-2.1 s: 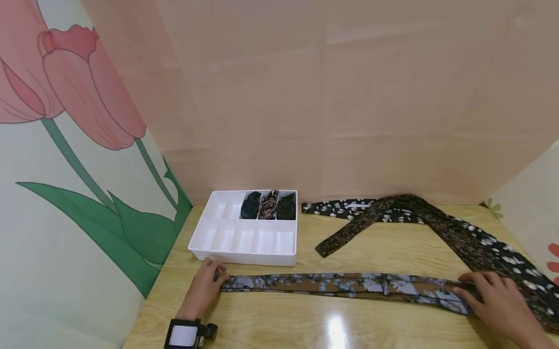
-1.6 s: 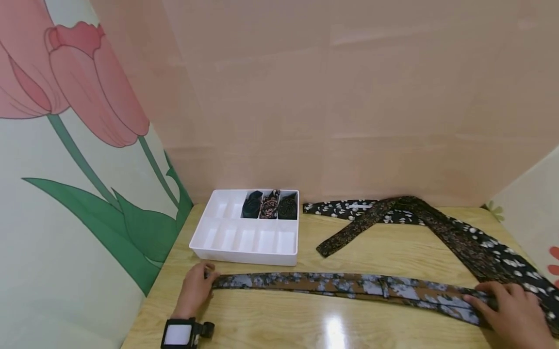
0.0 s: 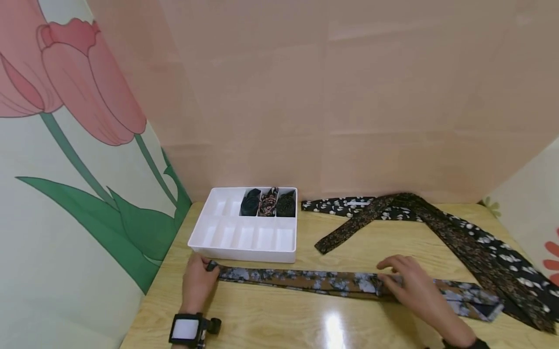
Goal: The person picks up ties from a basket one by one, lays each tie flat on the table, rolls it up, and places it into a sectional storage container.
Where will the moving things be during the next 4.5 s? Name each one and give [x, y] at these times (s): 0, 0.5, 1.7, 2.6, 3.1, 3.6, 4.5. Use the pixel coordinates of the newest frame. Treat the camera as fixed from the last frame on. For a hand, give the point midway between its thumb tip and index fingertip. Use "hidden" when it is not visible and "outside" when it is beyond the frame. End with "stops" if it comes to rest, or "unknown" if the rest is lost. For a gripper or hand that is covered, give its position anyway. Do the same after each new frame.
brown tie with blue flowers: [351, 284] [364, 284] [372, 285] stops
left hand: [228, 265] [238, 264] [263, 267] [267, 280] [271, 282] [278, 282] [284, 284]
right hand: [392, 276] [323, 290] [323, 290] [285, 283] [274, 283] [277, 281] [286, 285]

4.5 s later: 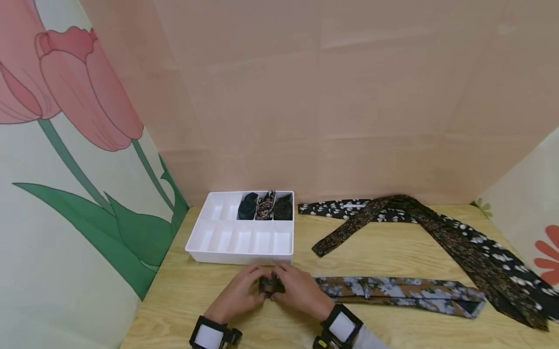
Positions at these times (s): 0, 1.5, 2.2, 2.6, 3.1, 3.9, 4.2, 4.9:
brown tie with blue flowers: [367, 290] [364, 293] [360, 294] [359, 296] stops
left hand: [282, 287] [291, 291] [294, 293] [297, 294] [301, 294] [301, 295] stops
right hand: [285, 288] [292, 290] [296, 291] [296, 291] [300, 291] [307, 291] [306, 293] [306, 298]

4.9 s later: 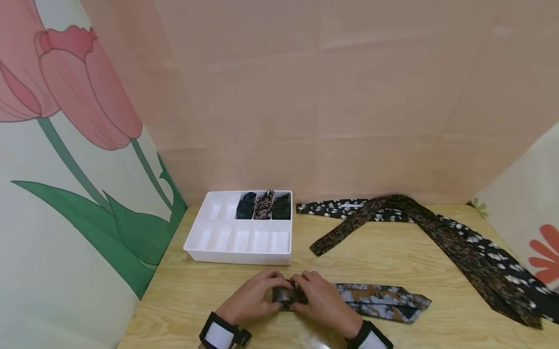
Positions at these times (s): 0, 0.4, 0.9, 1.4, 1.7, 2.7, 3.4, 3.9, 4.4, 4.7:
brown tie with blue flowers: [352, 297] [352, 297] [352, 299] [352, 299] [353, 300] [302, 301] [306, 299] [306, 302] stops
left hand: [301, 297] [301, 295] [305, 298] [307, 299] [310, 299] [315, 302] [319, 301] [321, 301] stops
right hand: [303, 296] [305, 296] [306, 298] [307, 299] [308, 299] [315, 299] [319, 298] [324, 300] stops

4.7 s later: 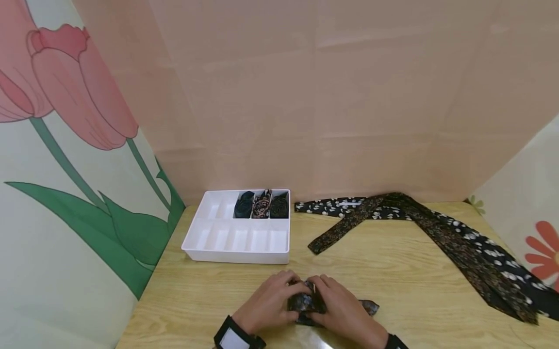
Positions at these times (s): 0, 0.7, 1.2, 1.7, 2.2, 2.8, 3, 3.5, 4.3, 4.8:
brown tie with blue flowers: [305, 302] [310, 303] [309, 307] [312, 308] [313, 308] [314, 310] [316, 310] [320, 308] [304, 287] [307, 289]
left hand: [321, 303] [324, 303] [321, 304] [326, 308] [329, 306] [331, 310] [334, 310] [326, 289] [324, 283] [324, 290]
right hand: [323, 300] [327, 304] [329, 299] [325, 309] [329, 308] [329, 308] [329, 308] [335, 310] [328, 286] [323, 292]

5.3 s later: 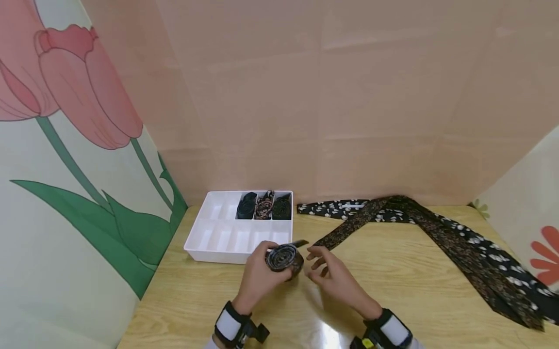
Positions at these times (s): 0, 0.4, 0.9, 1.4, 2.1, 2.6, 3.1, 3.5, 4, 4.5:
brown tie with blue flowers: [284, 259] [274, 232] [280, 231] [280, 230] [282, 233] [284, 230] [279, 236] stops
dark brown finely patterned tie: [420, 211] [420, 211] [420, 211] [420, 211] [420, 211] [420, 211] [418, 211] [413, 225] [395, 236] [380, 251]
left hand: [302, 259] [288, 229] [293, 232] [295, 229] [296, 231] [300, 231] [314, 258] [324, 276] [285, 274] [253, 266]
right hand: [320, 261] [307, 243] [305, 245] [305, 245] [304, 245] [317, 248] [333, 256] [321, 275] [387, 261] [462, 266]

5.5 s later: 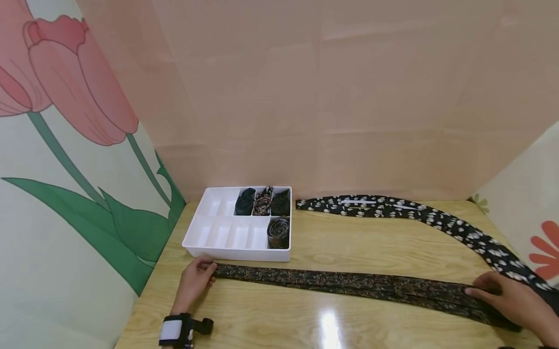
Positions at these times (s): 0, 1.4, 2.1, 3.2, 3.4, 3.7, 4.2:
dark brown finely patterned tie: [365, 285] [375, 286] [377, 287] [382, 287] stops
left hand: [229, 263] [238, 264] [246, 266] [268, 269] [271, 272] [267, 275] [270, 279]
right hand: [486, 295] [365, 284] [299, 283] [283, 284] [283, 283] [275, 276] [272, 277]

